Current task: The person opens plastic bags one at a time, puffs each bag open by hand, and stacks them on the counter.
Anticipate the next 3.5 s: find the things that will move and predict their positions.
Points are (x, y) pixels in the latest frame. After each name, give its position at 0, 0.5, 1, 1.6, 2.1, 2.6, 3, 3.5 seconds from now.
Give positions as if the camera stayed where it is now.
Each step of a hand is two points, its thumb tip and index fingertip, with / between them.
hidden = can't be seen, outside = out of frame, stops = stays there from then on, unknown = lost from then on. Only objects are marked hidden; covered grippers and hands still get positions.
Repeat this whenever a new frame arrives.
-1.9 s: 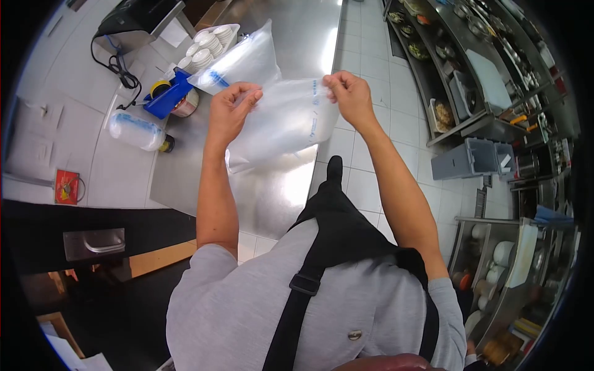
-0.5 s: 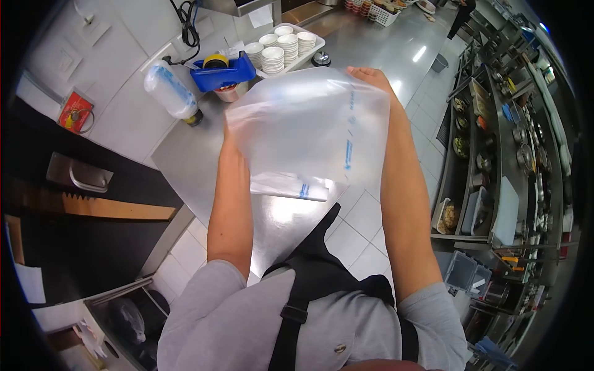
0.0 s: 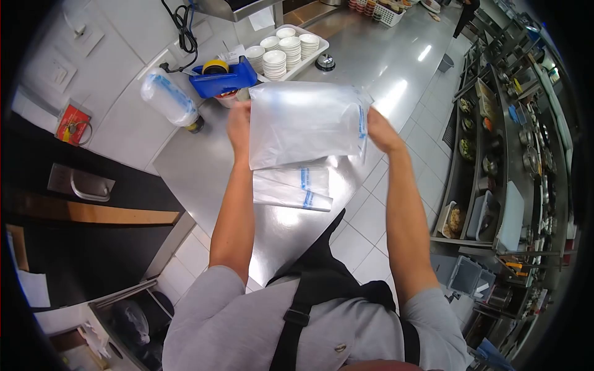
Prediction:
clear plastic bag with blue print: (306, 123) (314, 89) (307, 103) (314, 110) stops
flat pile of folded plastic bags: (292, 187) (292, 187) (292, 187) (292, 187) (296, 203) (291, 218) (298, 204) (298, 208)
nested stack of puffed plastic bags: (304, 139) (311, 126) (311, 131) stops
left hand: (243, 105)/(253, 102) (274, 91)/(289, 90) (311, 141)/(296, 114) (286, 159)/(276, 136) (276, 225)/(275, 209) (281, 236)/(276, 213) (269, 199)/(266, 187) (265, 194)/(263, 193)
right hand: (347, 120)/(347, 104) (302, 153)/(328, 129) (322, 119)/(331, 89) (328, 160)/(353, 138) (315, 221)/(323, 210) (320, 234)/(331, 221) (350, 266)/(356, 264) (333, 327)/(332, 331)

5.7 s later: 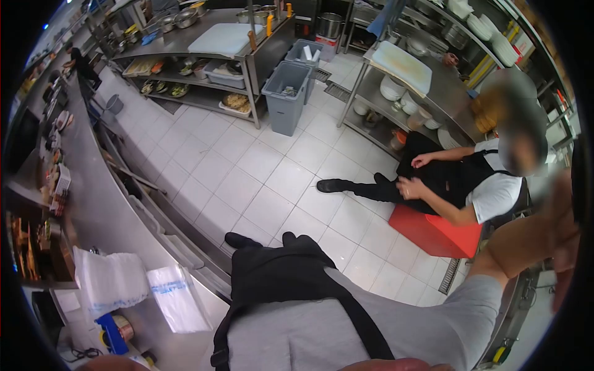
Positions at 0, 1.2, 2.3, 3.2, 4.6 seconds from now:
clear plastic bag with blue print: hidden hidden hidden (171, 289) (154, 305)

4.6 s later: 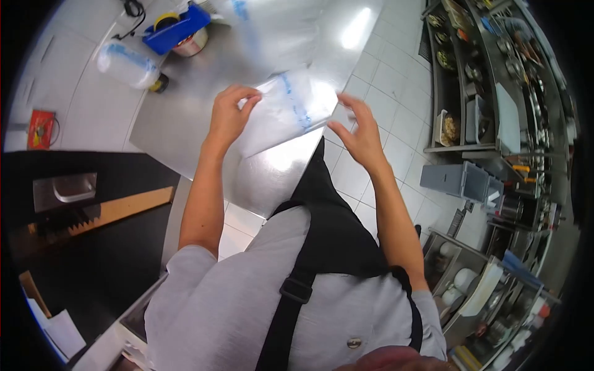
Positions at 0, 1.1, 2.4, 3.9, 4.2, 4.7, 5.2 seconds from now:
clear plastic bag with blue print: (283, 107) (287, 42) (280, 62) (366, 178) (368, 180) (378, 201) (393, 212)
left hand: (257, 97)/(257, 94) (234, 43)/(238, 47) (264, 38)/(242, 29) (368, 134)/(366, 139) (380, 142)/(377, 147) (394, 173)/(389, 176) (424, 192)/(418, 192)
right hand: (332, 126)/(340, 103) (351, 1)/(340, 10) (299, 32)/(310, 18) (412, 175)/(408, 178) (414, 178)/(411, 182) (406, 209)/(402, 210) (413, 242)/(405, 240)

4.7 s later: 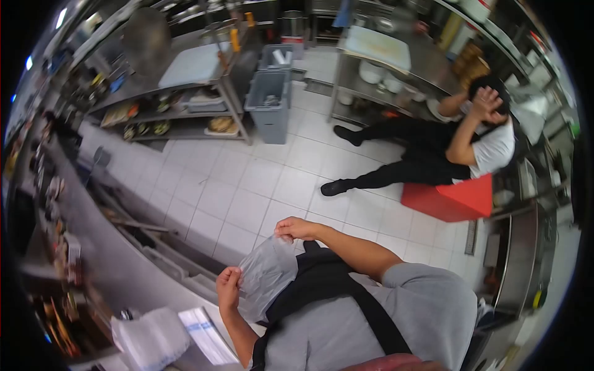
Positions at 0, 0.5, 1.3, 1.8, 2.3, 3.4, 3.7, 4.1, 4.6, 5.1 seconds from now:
clear plastic bag with blue print: (267, 275) (282, 246) (309, 177) (256, 274) (154, 342) (143, 336) (132, 349) (134, 348) (135, 353) (145, 356)
nested stack of puffed plastic bags: (167, 334) (167, 334) (167, 334) (167, 334) (167, 334) (167, 334) (160, 343) (167, 344) (168, 343) (175, 346)
left hand: (238, 269)/(242, 272) (256, 217)/(259, 221) (309, 200)/(306, 200) (211, 308)/(215, 307) outside (153, 362)/(152, 359) outside/(144, 366) outside/(152, 366) (154, 355)/(151, 357) (163, 355)/(161, 361)
right hand: (277, 234)/(279, 238) (317, 204)/(316, 213) (345, 180)/(333, 166) (226, 257)/(232, 255) (116, 330)/(119, 328) (143, 328)/(144, 328) (141, 336)/(133, 331) (174, 354)/(151, 338) (148, 348)/(136, 337) (173, 346)/(147, 330)

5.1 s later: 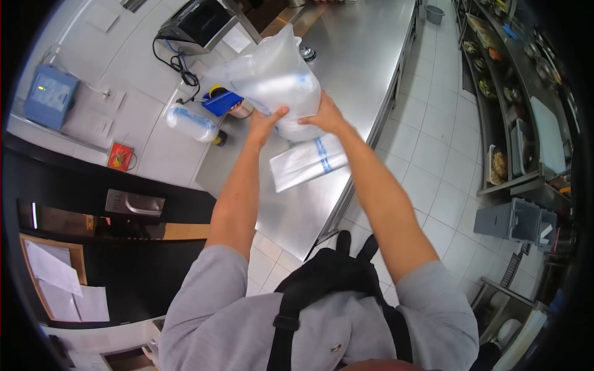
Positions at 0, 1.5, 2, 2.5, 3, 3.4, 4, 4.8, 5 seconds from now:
clear plastic bag with blue print: (277, 82) (281, 103) (253, 117) (257, 118) (239, 122) (246, 120) (264, 130) (261, 115) (255, 124)
nested stack of puffed plastic bags: (295, 119) (287, 134) (271, 152) (272, 151) (259, 148) (264, 146) (278, 148) (274, 132) (270, 144)
left hand: (286, 107)/(272, 99) (250, 96)/(267, 90) (246, 151)/(240, 134) (242, 132)/(239, 123) (213, 123)/(213, 102) (227, 120)/(228, 113) (238, 130)/(251, 131) (249, 108)/(259, 100) (222, 126)/(244, 110)
right hand: (300, 121)/(314, 87) (269, 151)/(298, 131) (260, 187)/(276, 162) (258, 141)/(270, 117) (246, 124)/(258, 97) (250, 126)/(261, 107) (262, 152)/(280, 126) (245, 148)/(263, 125) (260, 146)/(283, 115)

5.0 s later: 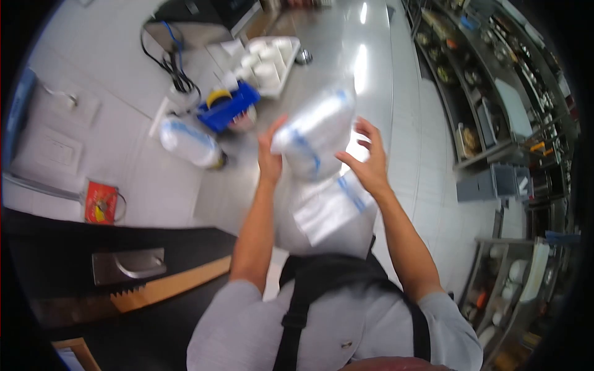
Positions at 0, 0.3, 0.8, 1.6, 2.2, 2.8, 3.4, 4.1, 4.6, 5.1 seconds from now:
nested stack of puffed plastic bags: (316, 155) (321, 155) (323, 143) (320, 139) stops
left hand: (267, 137)/(283, 117) (322, 158)/(300, 133) (313, 145)/(291, 121) (330, 218)/(317, 202) (325, 224)/(311, 209) (314, 243)/(299, 227) unknown
right hand: (336, 157)/(358, 119) (328, 142)/(335, 119) (323, 147)/(341, 120) (388, 216)/(400, 201) (370, 324)/(374, 321) (353, 339)/(357, 336) (362, 335)/(365, 332) (365, 330)/(366, 328) (383, 323)/(381, 325) (397, 315)/(397, 314)

